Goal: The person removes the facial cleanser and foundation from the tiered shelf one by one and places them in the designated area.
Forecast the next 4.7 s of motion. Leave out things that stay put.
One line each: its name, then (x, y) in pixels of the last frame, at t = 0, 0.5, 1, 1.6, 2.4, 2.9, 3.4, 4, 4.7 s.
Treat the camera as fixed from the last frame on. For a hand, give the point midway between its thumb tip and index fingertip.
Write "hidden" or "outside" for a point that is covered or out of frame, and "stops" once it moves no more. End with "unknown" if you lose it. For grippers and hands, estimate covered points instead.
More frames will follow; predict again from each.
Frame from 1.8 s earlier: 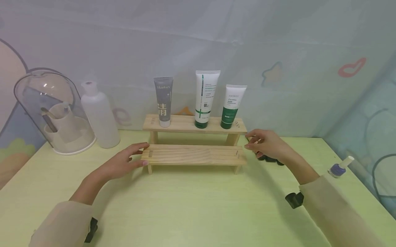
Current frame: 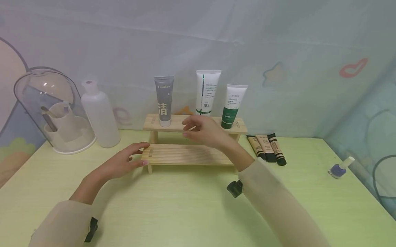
gray facial cleanser tube: (165, 101) (165, 101) (165, 101) (164, 101) (165, 102) (168, 105) (176, 111) (187, 122) (199, 130)
right hand: (183, 130) (175, 120) (171, 115) (167, 111) (167, 109) (169, 112) (176, 118) (186, 126) (197, 134)

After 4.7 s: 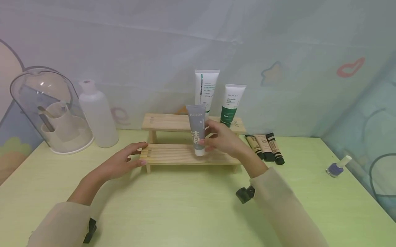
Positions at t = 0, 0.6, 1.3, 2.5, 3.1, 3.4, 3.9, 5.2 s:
gray facial cleanser tube: (197, 130) (207, 134) (236, 137) (266, 164) (262, 176) (262, 180) stops
right hand: (196, 134) (206, 138) (232, 142) (261, 165) (258, 175) (257, 178) (257, 178) (264, 163)

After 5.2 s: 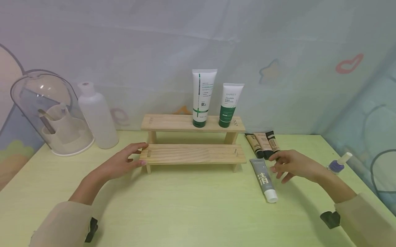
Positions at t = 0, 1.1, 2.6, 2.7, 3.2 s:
right hand: (264, 162) (237, 142) (207, 118) (205, 116) unknown

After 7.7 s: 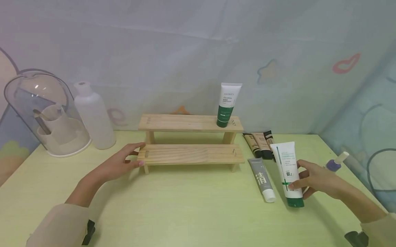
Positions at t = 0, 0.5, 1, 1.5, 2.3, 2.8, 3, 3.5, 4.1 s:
tall white tube with green cap: (289, 175) (287, 184) (285, 188) stops
right hand: (280, 174) (281, 183) (278, 186) (277, 185) (279, 183) (280, 183) (280, 182) (282, 178) (281, 167)

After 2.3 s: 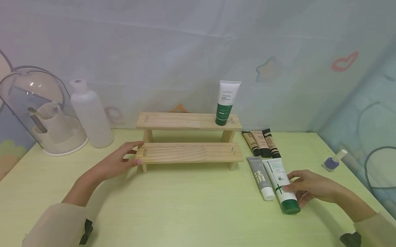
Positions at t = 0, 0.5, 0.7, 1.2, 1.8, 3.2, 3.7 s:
right hand: (277, 182) (279, 181) (278, 180) (280, 177) (280, 166) (244, 134) unknown

